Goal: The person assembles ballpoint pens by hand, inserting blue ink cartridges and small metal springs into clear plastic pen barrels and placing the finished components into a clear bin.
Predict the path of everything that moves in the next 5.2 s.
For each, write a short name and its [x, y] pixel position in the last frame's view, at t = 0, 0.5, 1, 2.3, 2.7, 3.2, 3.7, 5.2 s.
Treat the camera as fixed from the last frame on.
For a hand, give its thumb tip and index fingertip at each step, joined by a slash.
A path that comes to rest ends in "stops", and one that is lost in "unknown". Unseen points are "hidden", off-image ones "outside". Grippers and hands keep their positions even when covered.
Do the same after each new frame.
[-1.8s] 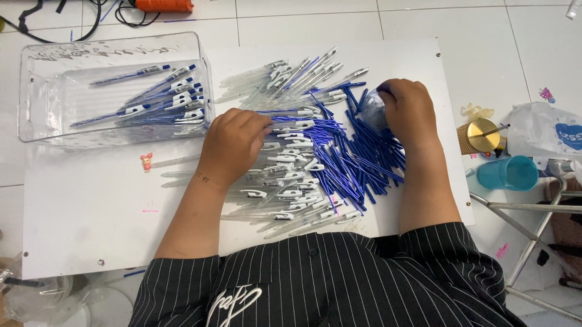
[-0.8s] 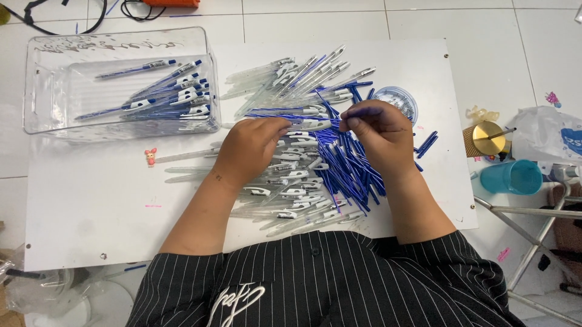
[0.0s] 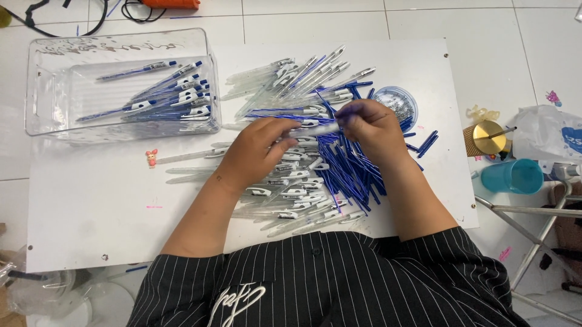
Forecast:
clear pen barrel with white clip: [295, 133] [285, 121] [280, 119] [282, 118] [284, 119] [285, 123] [291, 128] hidden
thin blue ink cartridge: hidden [331, 124] [371, 104] hidden hidden hidden hidden hidden
dark blue pen plunger tube: hidden hidden hidden [344, 108] [347, 106] [344, 114] [325, 123] hidden
left hand: [294, 140]/[298, 126] [283, 127]/[286, 118] [276, 121]/[281, 115] [277, 122]/[281, 115] [279, 123]/[284, 116] [283, 127]/[287, 120] [289, 132]/[295, 125] [270, 135]/[274, 130]
right hand: [343, 117]/[342, 112] [342, 127]/[341, 117] [407, 88]/[406, 91] [353, 112]/[353, 104] [367, 100]/[367, 97] [351, 111]/[352, 107] [337, 119]/[336, 117] [394, 105]/[400, 96]

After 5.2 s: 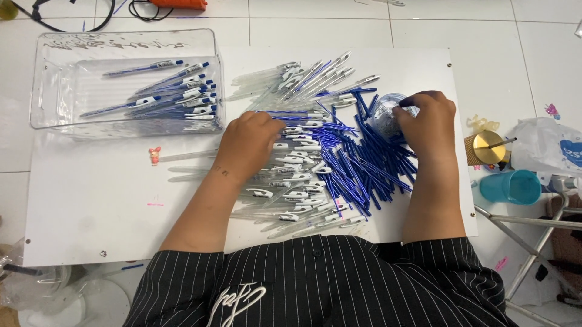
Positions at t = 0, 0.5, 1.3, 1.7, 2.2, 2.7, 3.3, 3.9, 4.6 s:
clear pen barrel with white clip: [280, 125] [281, 121] [282, 119] [284, 120] [284, 121] [284, 122] [284, 122] [286, 123] [291, 136]
left hand: [275, 136]/[279, 131] [271, 125]/[281, 119] [280, 122]/[286, 112] [284, 124]/[287, 115] [283, 125]/[287, 115] [285, 127]/[289, 117] [284, 129]/[287, 118] [285, 130]/[290, 119] [298, 139]/[306, 130]
right hand: [398, 110]/[404, 102] [393, 113]/[394, 105] [394, 107]/[390, 96] [388, 116]/[395, 108] [393, 117]/[399, 107] [403, 108]/[404, 101] [402, 98]/[413, 104] [398, 104]/[401, 97] [332, 135]/[332, 124]

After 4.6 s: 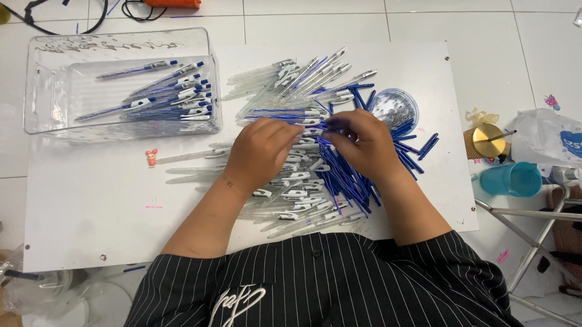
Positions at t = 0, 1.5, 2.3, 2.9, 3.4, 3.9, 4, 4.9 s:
clear pen barrel with white clip: [286, 134] [281, 121] [278, 116] [282, 122] [282, 125] [284, 131] [285, 133] [288, 138]
dark blue pen plunger tube: hidden hidden hidden [343, 119] [341, 121] [334, 128] [330, 130] [318, 135]
left hand: [293, 138]/[300, 128] [283, 126]/[287, 116] [280, 121]/[282, 107] [287, 126]/[292, 114] [288, 129]/[294, 119] [292, 134]/[300, 124] [293, 134]/[301, 125] [297, 144]/[305, 121]
right hand: [327, 132]/[327, 121] [359, 107]/[354, 108] [346, 139]/[345, 128] [360, 126]/[361, 114] [358, 126]/[359, 116] [347, 132]/[347, 125] [343, 134]/[342, 129] [332, 132]/[328, 131]

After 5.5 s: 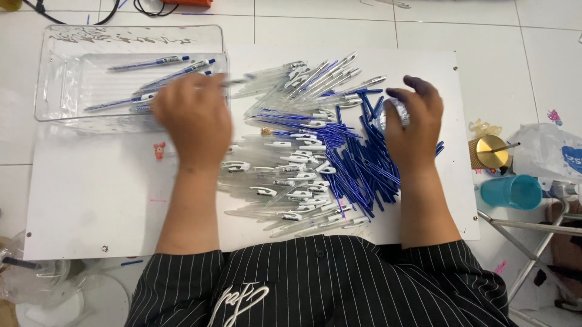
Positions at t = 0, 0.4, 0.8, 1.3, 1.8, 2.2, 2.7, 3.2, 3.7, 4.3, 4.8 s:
left hand: [212, 87]/[222, 78] [236, 102]/[252, 95] [276, 128]/[283, 120] [282, 127]/[287, 119] [279, 124]/[284, 116] [281, 126]/[287, 117] [284, 126]/[289, 118] stops
right hand: [390, 101]/[391, 92] [400, 97]/[398, 93] [400, 109]/[405, 101] [392, 122]/[399, 115] [396, 124]/[400, 114] [399, 119]/[398, 109] [400, 112]/[400, 106] [398, 120]/[400, 108] [397, 118]/[399, 107] [390, 122]/[393, 115] [400, 115]/[407, 110]

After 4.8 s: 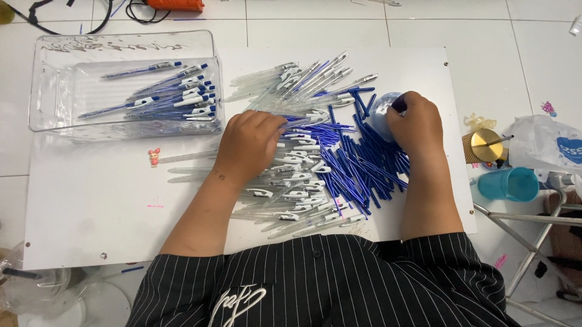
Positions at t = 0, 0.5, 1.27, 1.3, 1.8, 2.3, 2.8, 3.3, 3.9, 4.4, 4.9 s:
thin blue ink cartridge: hidden hidden hidden hidden hidden hidden hidden [341, 123] [351, 107] hidden hidden
left hand: [278, 130]/[283, 122] [279, 131]/[283, 125] [280, 132]/[284, 125] [280, 132]/[284, 125] [283, 129]/[286, 122] [283, 130]/[293, 124] [278, 121]/[286, 116] [280, 126]/[283, 119] [272, 125]/[287, 114] [283, 130]/[295, 119] [284, 126]/[287, 117]
right hand: [392, 113]/[398, 108] [383, 121]/[380, 109] [378, 126]/[375, 112] [378, 126]/[374, 112] [376, 112]/[382, 105] [355, 118]/[359, 114] [346, 124]/[347, 112] [356, 132]/[352, 122] [388, 98]/[378, 100] [337, 138]/[352, 89] [341, 126]/[342, 118]

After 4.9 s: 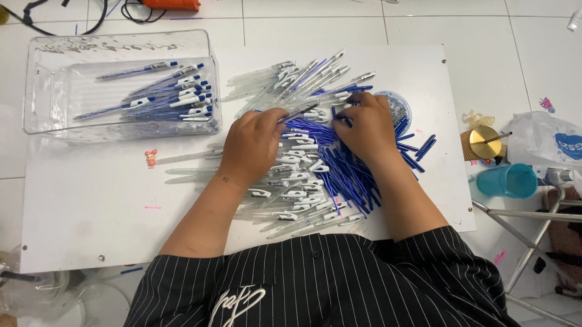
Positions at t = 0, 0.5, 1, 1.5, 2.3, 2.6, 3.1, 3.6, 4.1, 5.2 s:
clear pen barrel with white clip: [283, 120] [286, 121] [285, 119] [286, 123] [291, 130] [288, 123] [294, 131] [184, 78] hidden hidden
dark blue pen plunger tube: [334, 114] [332, 116] [342, 114] [338, 122] [326, 127] [336, 117] [325, 129] [218, 70] hidden hidden
left hand: [281, 124]/[284, 115] [284, 127]/[287, 116] [281, 125]/[287, 113] [278, 126]/[287, 120] [287, 133]/[297, 128] [282, 128]/[292, 120] [288, 134]/[298, 130] [172, 89]/[181, 77] [251, 119]/[254, 116] [271, 133]/[277, 127]
right hand: [339, 124]/[339, 116] [337, 121]/[339, 118] [349, 114]/[346, 113] [347, 116]/[342, 116] [337, 124]/[334, 122] [353, 115]/[346, 113] [343, 123]/[332, 133] [373, 97]/[364, 88] [377, 93]/[376, 93] [376, 114]/[378, 101]

